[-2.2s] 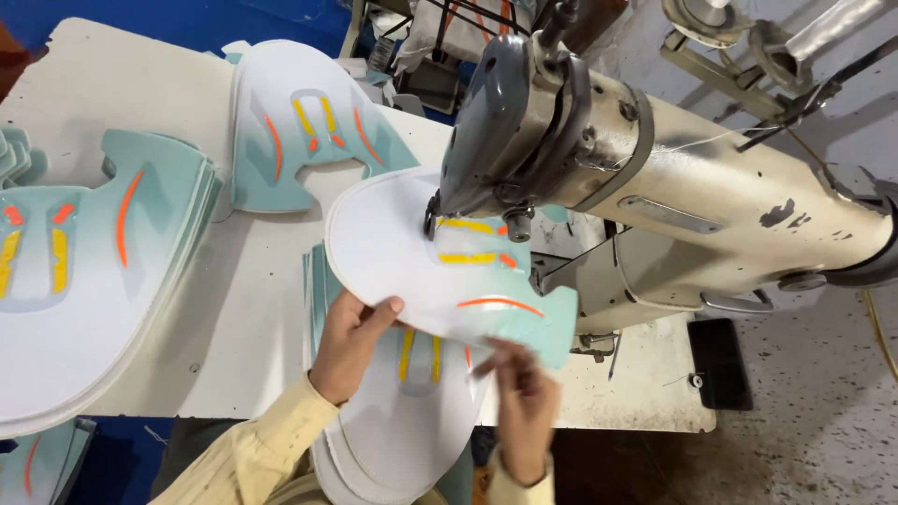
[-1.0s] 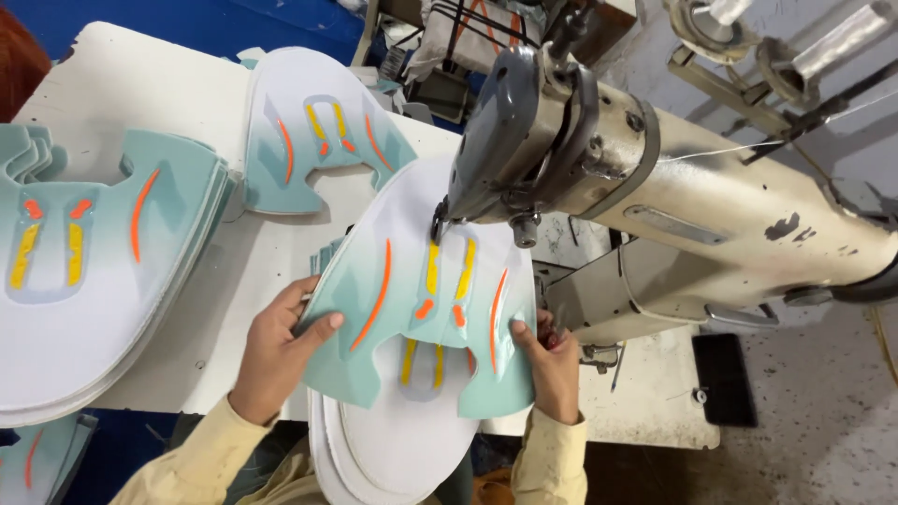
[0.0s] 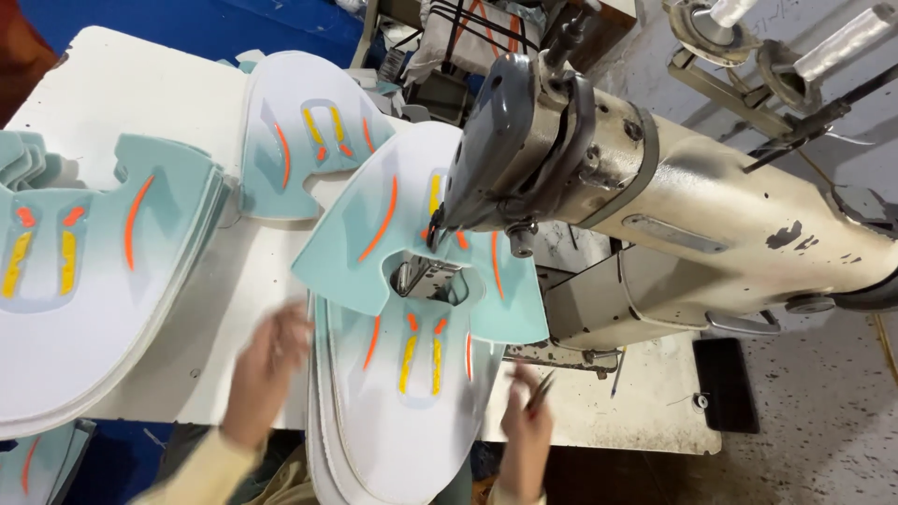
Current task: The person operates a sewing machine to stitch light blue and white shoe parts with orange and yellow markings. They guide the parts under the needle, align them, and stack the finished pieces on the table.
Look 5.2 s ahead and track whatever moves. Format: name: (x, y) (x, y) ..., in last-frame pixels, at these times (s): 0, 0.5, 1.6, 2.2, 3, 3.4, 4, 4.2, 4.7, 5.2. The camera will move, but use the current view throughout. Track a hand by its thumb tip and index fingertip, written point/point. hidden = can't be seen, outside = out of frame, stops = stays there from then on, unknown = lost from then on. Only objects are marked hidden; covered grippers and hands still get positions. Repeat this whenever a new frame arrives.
light blue and white shoe upper: (443, 199) (443, 199) (443, 199) (435, 174) (318, 122) (312, 117) stops
light blue and white shoe upper: (421, 365) (417, 369) (442, 289) (449, 275) (449, 275) (446, 278) (448, 251) (452, 236) (466, 244) (460, 249)
red-handled thread snips: (537, 394) (505, 407) (540, 321) (547, 302) (556, 278) (545, 302) (546, 268) (545, 258) (525, 335) (488, 358)
left hand: (303, 337)/(305, 311) (348, 403)/(322, 354) (385, 292)/(387, 271) (360, 147)/(354, 136) (284, 172)/(284, 148) (367, 339)/(370, 295) (387, 297)/(385, 265) (389, 275)/(388, 239) (381, 280)/(382, 249) (381, 281)/(387, 261)
right hand: (513, 393)/(513, 379) (468, 404)/(478, 387) (502, 301)/(504, 285) (513, 223)/(517, 204) (544, 285)/(555, 268) (520, 290)/(520, 267) (508, 262)/(507, 250) (508, 252)/(507, 244) (485, 317)/(500, 292) (516, 332)/(517, 307)

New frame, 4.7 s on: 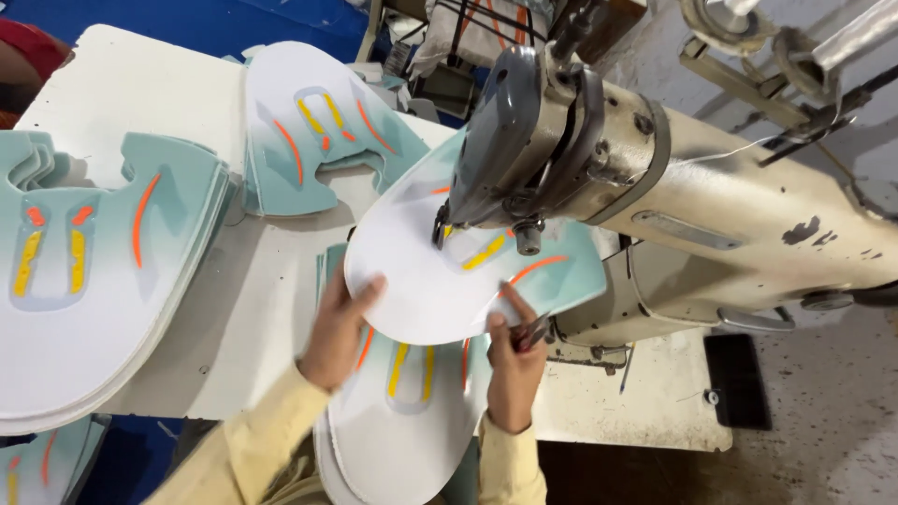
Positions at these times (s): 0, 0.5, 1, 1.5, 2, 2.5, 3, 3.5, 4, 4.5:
light blue and white shoe upper: (470, 241) (463, 248) (463, 266) (451, 272) (446, 226) (438, 188) stops
light blue and white shoe upper: (413, 373) (413, 373) (413, 373) (413, 373) (413, 373) (413, 373) (411, 367) (429, 343) (444, 302) (454, 275)
red-handled thread snips: (530, 334) (493, 358) (450, 385) (558, 335) (527, 380) (501, 418) (503, 403) (536, 380) (550, 336) (605, 307)
left hand: (383, 281)/(384, 248) (384, 281)/(389, 261) (408, 360)/(393, 308) (333, 310)/(331, 271) (334, 260)/(335, 229) (348, 412)/(313, 348) (347, 404)/(327, 356) (369, 351)/(378, 321) (389, 317)/(393, 287) (321, 256)/(310, 223)
right hand: (490, 315)/(505, 290) (522, 331)/(522, 306) (444, 381)/(456, 335) (522, 323)/(530, 311) (549, 283)/(538, 275) (471, 409)/(492, 383) (473, 391)/(475, 376) (494, 373)/(494, 342) (510, 329)/(515, 301) (613, 298)/(582, 292)

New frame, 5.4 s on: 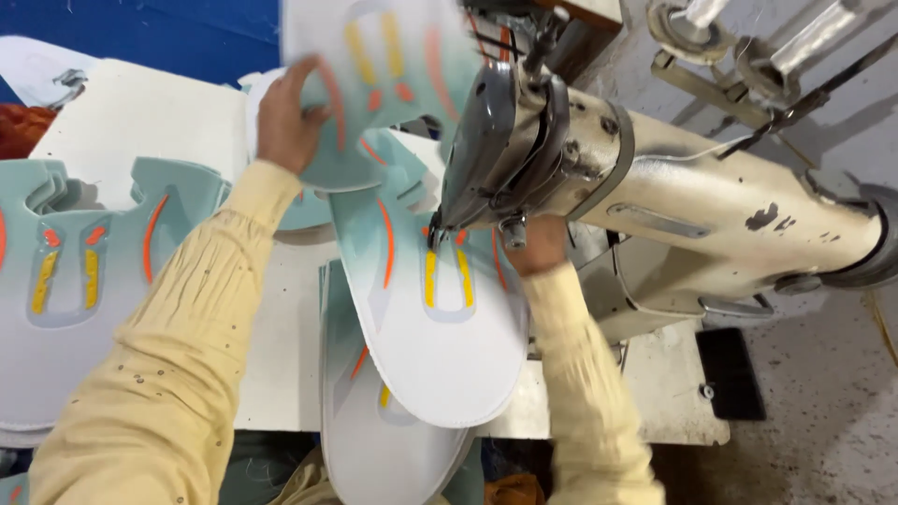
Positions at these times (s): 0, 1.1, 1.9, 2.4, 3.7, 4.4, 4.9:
light blue and white shoe upper: (375, 53) (321, 137) stops
light blue and white shoe upper: (448, 279) (434, 273) (443, 238) (464, 248) (439, 271) (432, 220) (424, 188)
red-handled thread snips: hidden (530, 296) (529, 278) (476, 361) (540, 329) hidden hidden
left hand: (325, 121)/(322, 75) (386, 330)/(390, 298) (384, 264)/(392, 250) (404, 314)/(407, 297) (332, 322)/(328, 291) (321, 256)/(319, 233) (362, 412)/(324, 349)
right hand: (508, 210)/(507, 187) (495, 289)/(495, 274) (496, 269)/(495, 259) (453, 340)/(461, 316) (524, 324)/(541, 308) (535, 284)/(522, 276) (468, 419)/(494, 389)

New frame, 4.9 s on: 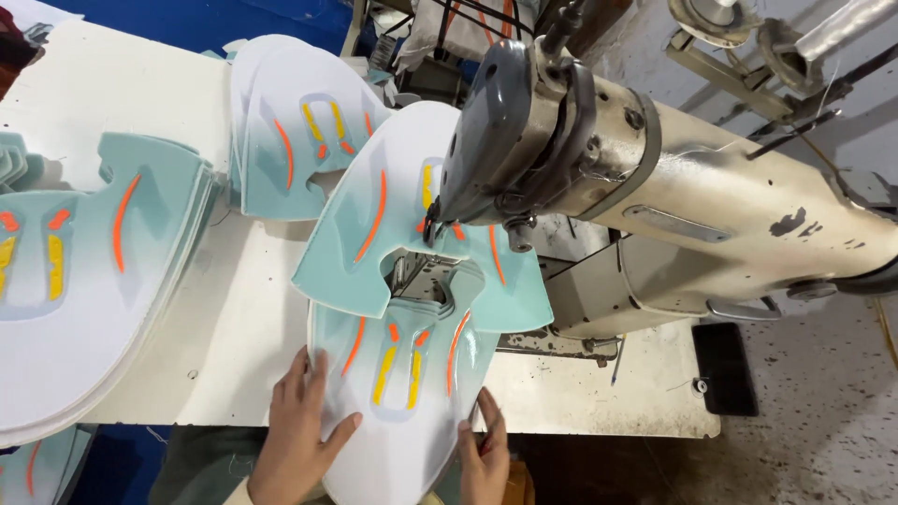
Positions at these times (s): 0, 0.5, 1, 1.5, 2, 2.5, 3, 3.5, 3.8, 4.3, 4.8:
light blue and white shoe upper: (436, 191) (436, 191) (436, 191) (436, 191) (436, 191) (448, 140) (410, 167) (425, 128) (321, 121) (303, 122) (303, 122)
light blue and white shoe upper: (398, 379) (419, 368) (431, 343) (436, 296) (444, 279) (444, 279) (444, 279) (444, 279) (444, 279) (435, 286) (441, 256)
red-handled thread snips: hidden (503, 408) (537, 381) (536, 330) hidden hidden hidden hidden hidden (534, 307) (537, 270)
left hand: (356, 415)/(318, 350) (350, 373)/(349, 336) (364, 333)/(368, 310) (372, 286)/(372, 257) (290, 138)/(300, 136) (371, 153)/(374, 109) (305, 159)/(315, 140) (351, 138)/(338, 100) (284, 156)/(274, 125) (378, 345)/(370, 294) (387, 306)/(384, 269)
right hand: (464, 422)/(491, 391) (474, 391)/(500, 366) (496, 360)/(508, 330) (502, 313)/(512, 292) (562, 220)/(565, 214) (469, 213)/(467, 181) (508, 228)/(519, 212) (501, 219)/(506, 202) (527, 222)/(538, 210) (491, 299)/(494, 273) (499, 266)/(501, 246)

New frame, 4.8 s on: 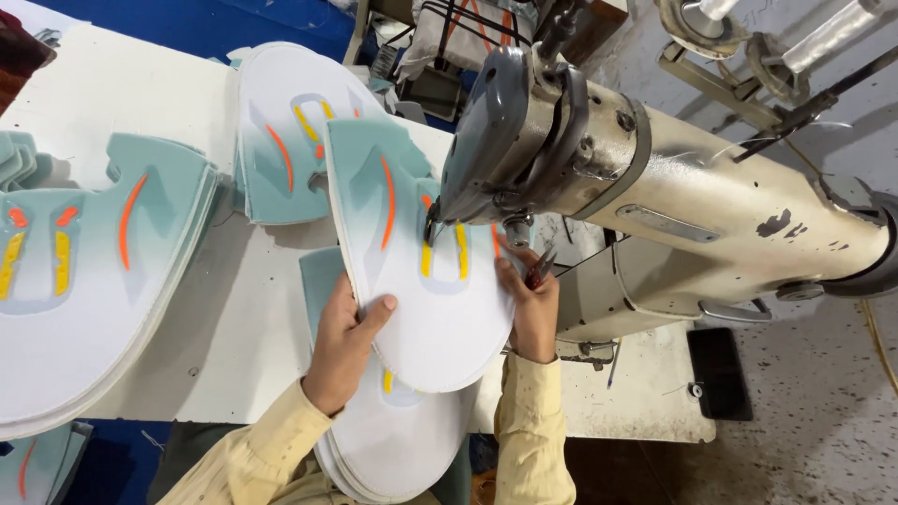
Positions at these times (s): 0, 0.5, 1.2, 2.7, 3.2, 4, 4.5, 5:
light blue and white shoe upper: (445, 252) (449, 226) (464, 243) (438, 246) (436, 197) (438, 179) stops
light blue and white shoe upper: (397, 403) (397, 403) (397, 403) (397, 403) (397, 403) (420, 348) (432, 323) (441, 283)
red-handled thread snips: (539, 268) (537, 250) hidden (539, 324) (528, 346) (509, 381) (533, 363) (538, 322)
left hand: (392, 298)/(389, 263) (394, 251)/(393, 229) (395, 296)/(401, 275) (331, 273)/(331, 244) (308, 233)/(313, 213) (362, 354)/(367, 321) (373, 321)/(381, 302) (383, 284)/(385, 262)
right hand: (501, 263)/(503, 244) (506, 245)/(504, 246) (480, 351)/(482, 335) (507, 310)/(505, 306) (535, 307)/(521, 304) (480, 375)/(475, 354) (497, 352)/(498, 331) (501, 310)/(504, 289)

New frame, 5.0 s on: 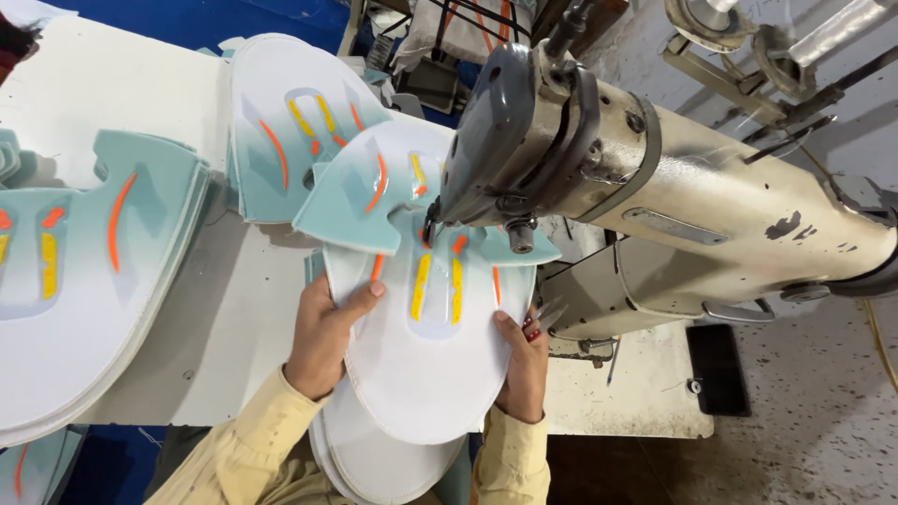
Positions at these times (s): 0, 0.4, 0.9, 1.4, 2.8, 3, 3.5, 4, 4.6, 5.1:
light blue and white shoe upper: (429, 173) (429, 173) (446, 136) (321, 71) (309, 94) stops
light blue and white shoe upper: (438, 290) (448, 272) (448, 272) (448, 272) (454, 287) (459, 294) (446, 299) (452, 288) (443, 291) (443, 289)
red-handled thread snips: (537, 325) (592, 300) hidden hidden (533, 316) (529, 320) (522, 328) (480, 270) (464, 266) hidden
left hand: (378, 289)/(380, 267) (290, 230)/(306, 208) (370, 156)/(375, 117) (296, 141)/(284, 103) (442, 283)/(454, 278) (454, 288)/(460, 281) (429, 296)/(443, 289) (434, 278)/(444, 270) stops
right hand: (500, 313)/(502, 292) (605, 279)/(569, 278) (490, 219)/(489, 190) (498, 218)/(508, 207) (496, 307)/(527, 276) (494, 306)/(524, 276) (488, 318)/(516, 284) (482, 279)/(503, 259) (470, 291)/(467, 256) (470, 299)/(480, 280)

